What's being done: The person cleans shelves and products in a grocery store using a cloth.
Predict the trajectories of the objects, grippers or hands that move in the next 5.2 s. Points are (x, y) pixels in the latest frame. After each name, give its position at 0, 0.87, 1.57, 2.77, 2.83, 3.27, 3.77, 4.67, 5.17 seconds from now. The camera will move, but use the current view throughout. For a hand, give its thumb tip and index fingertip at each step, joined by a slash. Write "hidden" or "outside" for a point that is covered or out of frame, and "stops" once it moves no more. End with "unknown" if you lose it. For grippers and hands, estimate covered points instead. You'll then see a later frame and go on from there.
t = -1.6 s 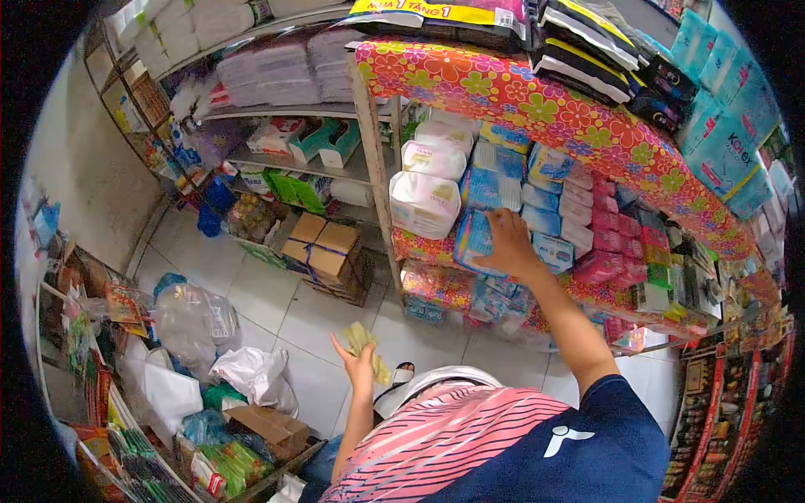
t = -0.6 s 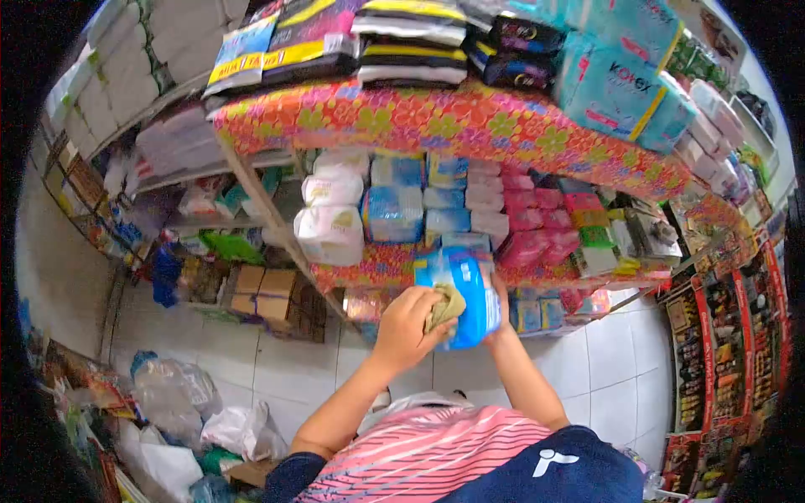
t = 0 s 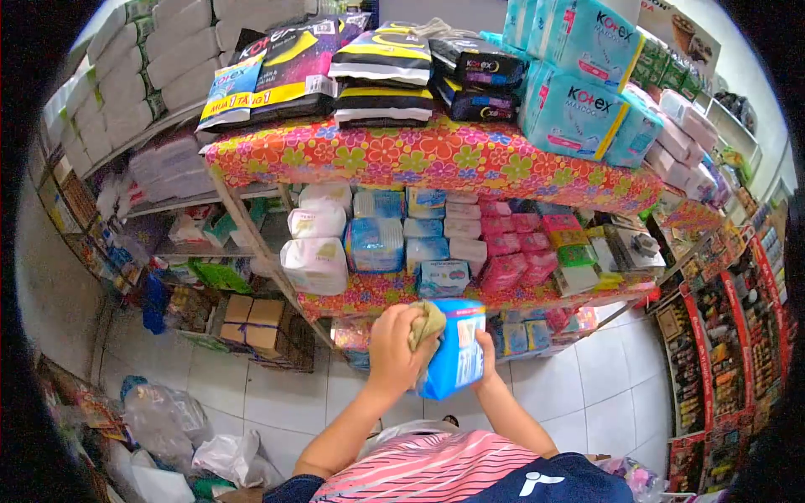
olive green cloth: (426, 324) (453, 319) (418, 325) (266, 394) (264, 400) (316, 361) (497, 378) (677, 389) (701, 396)
blue sanitary pad pack: (453, 347) (449, 297) (444, 346) (368, 284) (365, 279) (363, 276) hidden hidden hidden
left hand: (450, 349)/(429, 324) (450, 337)/(452, 318) (423, 325)/(430, 303) (257, 385)/(266, 375) (256, 391)/(262, 380) (305, 347)/(317, 341) (489, 367)/(495, 366) (674, 357)/(670, 365) (711, 371)/(708, 376)
right hand: (482, 329)/(455, 320) (463, 295)/(482, 272) (441, 378)/(453, 319) (367, 301)/(352, 258) (367, 300)/(350, 259) (370, 296)/(363, 259) (502, 395)/(516, 371) (683, 421)/(683, 422) (691, 426)/(689, 427)

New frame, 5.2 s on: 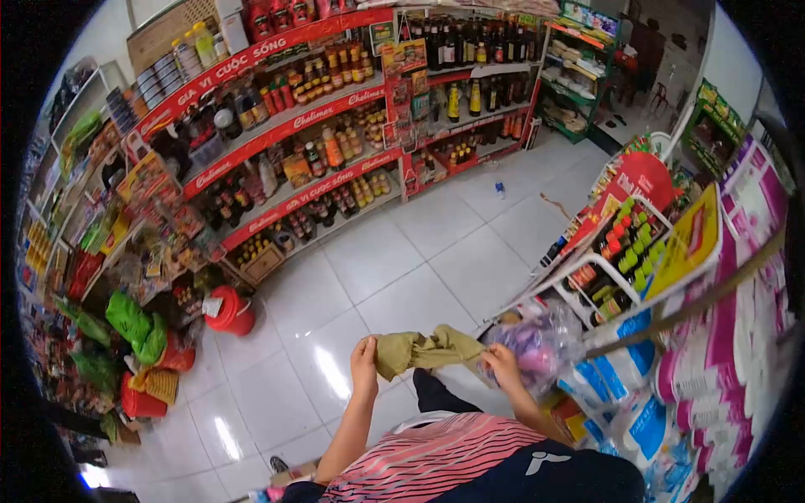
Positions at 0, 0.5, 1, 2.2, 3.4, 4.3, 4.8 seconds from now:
olive green cloth: (425, 351) (406, 185) (452, 123) (557, 87) (553, 59) (559, 54) (563, 50)
dark Chin-Su sauce bottle with black cap: hidden (512, 48) (512, 48) (512, 48) (512, 49) (544, 47) (545, 53)
left hand: (371, 338)/(379, 337) (374, 180)/(372, 175) (423, 116)/(423, 118) (555, 81)/(556, 81) (521, 28)/(517, 27) (562, 32)/(559, 31) (553, 30)/(550, 29)
right hand: (482, 354)/(484, 355) (445, 192)/(446, 199) (483, 127)/(482, 132) (559, 91)/(560, 92) (555, 58)/(554, 57) (556, 43)/(546, 35) (547, 40)/(557, 48)

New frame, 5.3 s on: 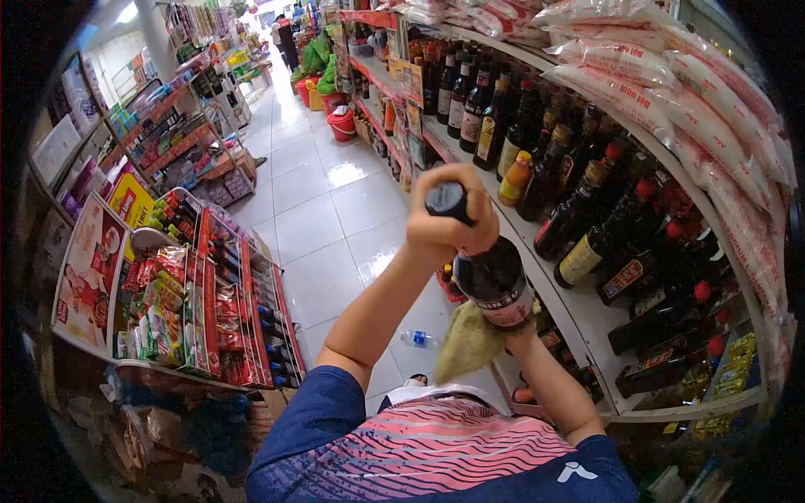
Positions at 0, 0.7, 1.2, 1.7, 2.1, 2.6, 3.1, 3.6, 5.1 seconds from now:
olive green cloth: (470, 342) (484, 350) (493, 356) (566, 294) (512, 296) (508, 286) (502, 209) (487, 217) (595, 297)
dark Chin-Su sauce bottle with black cap: (488, 269) (548, 327) (521, 301) (522, 305) (561, 318) (514, 318) (496, 277) (472, 270) (537, 301)
left hand: (469, 237)/(462, 207) (565, 338)/(563, 317) (561, 327)/(561, 307) (537, 295)/(536, 278) (572, 329)/(573, 308) (477, 310)/(489, 277) (454, 296)/(484, 292) (440, 282)/(471, 271) (498, 332)/(525, 312)
right hand: (511, 284)/(492, 270) (544, 309)/(523, 306) (545, 312)/(531, 301) (574, 311)/(577, 286) (517, 330)/(539, 294) (520, 308)/(523, 277) (513, 213)/(524, 195) (471, 253)/(468, 216) (601, 330)/(584, 286)

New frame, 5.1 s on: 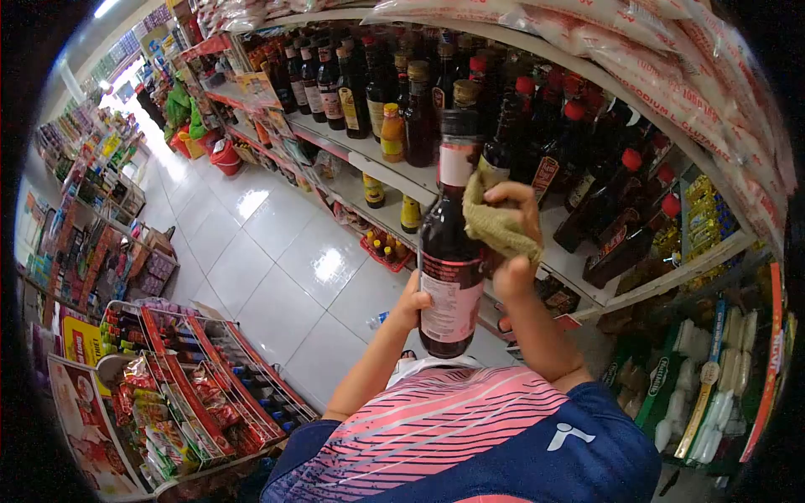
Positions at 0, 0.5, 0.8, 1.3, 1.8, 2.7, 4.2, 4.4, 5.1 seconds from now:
olive green cloth: (498, 224) (478, 209) (382, 230) (444, 247) (430, 285) (393, 342) (470, 340) (444, 316) (397, 286)
dark Chin-Su sauce bottle with black cap: (452, 248) (432, 241) (436, 263) (396, 239) (341, 235) (352, 281) (398, 270) (388, 255) (431, 288)
left hand: (425, 297)/(450, 261) (407, 292)/(433, 257) (405, 312)/(438, 274) (401, 296)/(386, 254) (363, 289)/(352, 250) (226, 277)/(246, 198) (193, 176)/(230, 212) (205, 196)/(241, 216) (489, 329)/(483, 316)
right hand: (520, 258)/(483, 216) (472, 225)/(474, 180) (462, 220)/(388, 177) (458, 264)/(435, 221) (434, 260)/(397, 264) (438, 273)/(406, 267) (423, 267)/(373, 273) (449, 243)/(410, 234) (457, 251)/(431, 247)

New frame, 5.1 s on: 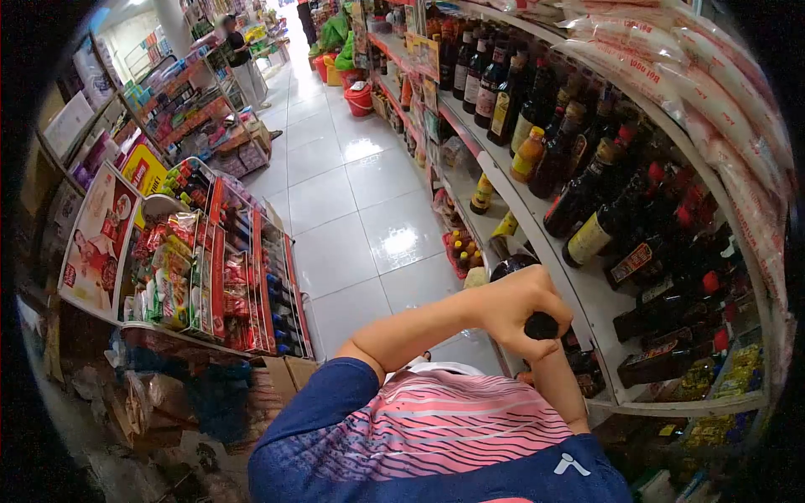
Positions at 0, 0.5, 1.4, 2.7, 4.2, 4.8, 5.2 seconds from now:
olive green cloth: (475, 279) (516, 236) (513, 329) (573, 436) (513, 296) (505, 316) (499, 315)
dark Chin-Su sauce bottle with black cap: (519, 287) (502, 266) (544, 281) (631, 263) stops
left hand: (546, 345)/(545, 334) (539, 272)/(530, 266) (556, 251)/(547, 256) (688, 220)/(684, 231) (511, 301)/(521, 283) (506, 309)/(514, 297) (498, 301)/(505, 298)
right hand: (540, 278)/(521, 263) (522, 276)/(511, 259) (554, 307)/(535, 295) (596, 440)/(591, 429) (484, 392)/(483, 390) (643, 352)/(657, 347) (699, 338)/(705, 346)

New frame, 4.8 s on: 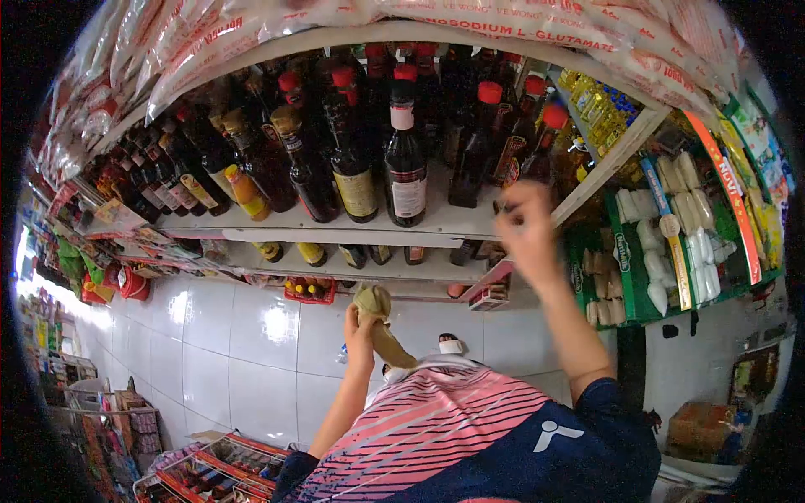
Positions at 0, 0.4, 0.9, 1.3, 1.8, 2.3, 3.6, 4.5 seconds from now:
olive green cloth: (379, 321) (375, 326) (367, 316) (365, 309) (329, 337) (348, 350) (306, 345) (320, 352)
square sauce bottle with red cap and orange label: (535, 167) (528, 175) (499, 246) (393, 309) (353, 349) (351, 355) (369, 366) (382, 307)
left hand: (373, 317)/(366, 301) (361, 323)/(361, 311) (355, 319)/(348, 309) (380, 316)/(353, 295) (335, 354)/(322, 335) (372, 358)/(354, 353) (289, 347)/(286, 331) (294, 333)/(310, 325)
right hand: (501, 219)/(508, 202) (531, 135)/(544, 132) (522, 202)/(530, 202) (382, 276)/(391, 274) (338, 314)/(349, 309) (334, 309)/(344, 310) (495, 397)/(464, 355) (459, 189)/(439, 211)

